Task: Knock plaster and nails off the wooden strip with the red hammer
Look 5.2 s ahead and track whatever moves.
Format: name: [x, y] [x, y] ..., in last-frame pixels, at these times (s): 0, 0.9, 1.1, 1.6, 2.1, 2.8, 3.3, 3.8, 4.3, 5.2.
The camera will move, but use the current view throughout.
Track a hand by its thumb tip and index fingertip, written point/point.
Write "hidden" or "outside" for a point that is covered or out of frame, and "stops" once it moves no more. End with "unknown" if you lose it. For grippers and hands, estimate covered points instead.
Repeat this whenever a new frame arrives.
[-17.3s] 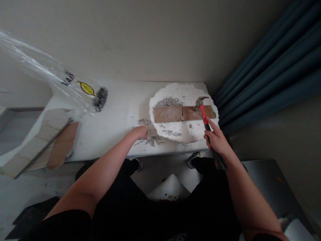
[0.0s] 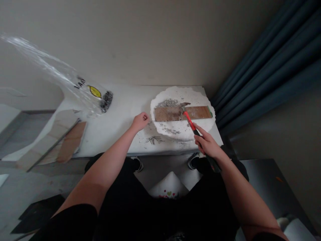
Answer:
red and black claw hammer: [194, 129] [192, 132] [195, 132] [201, 131] [201, 130] [201, 129] [197, 129] [194, 128] stops
small metal nail: hidden [157, 126] [173, 113] [176, 114] stops
left hand: [149, 121]/[148, 120] [158, 131]/[157, 130] [173, 115]/[172, 114] [176, 115]/[175, 114] [177, 116]/[175, 114] [177, 117]/[177, 114] [177, 117]/[176, 111] stops
right hand: [194, 136]/[193, 123] [192, 141]/[191, 128] [195, 140]/[194, 127] [201, 138]/[201, 126] [201, 137]/[201, 125] [200, 136]/[199, 123] unknown

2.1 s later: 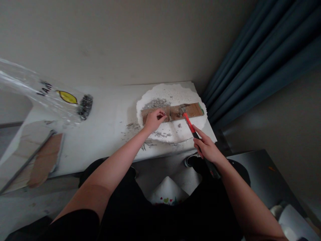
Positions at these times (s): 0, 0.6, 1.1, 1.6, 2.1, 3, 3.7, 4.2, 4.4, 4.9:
red and black claw hammer: [193, 131] [192, 131] [188, 131] [184, 131] [185, 129] [183, 131] [184, 131] [183, 132] [185, 130] [182, 133]

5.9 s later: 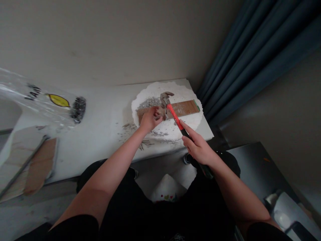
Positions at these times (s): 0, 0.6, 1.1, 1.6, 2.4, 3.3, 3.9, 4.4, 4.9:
red and black claw hammer: [181, 128] [178, 131] [187, 125] [177, 132] [185, 124] [194, 122] [195, 124] [194, 123] [193, 122]
left hand: [161, 118]/[159, 110] [153, 115]/[156, 108] [136, 110]/[136, 104] [133, 132]/[131, 130] [140, 145]/[138, 143] [138, 145]/[139, 142] [130, 128]/[129, 129] unknown
right hand: [182, 138]/[179, 120] [179, 139]/[175, 124] [186, 132]/[185, 119] [178, 140]/[176, 126] [184, 131]/[185, 117] [193, 129]/[193, 117] [193, 128]/[193, 117] unknown

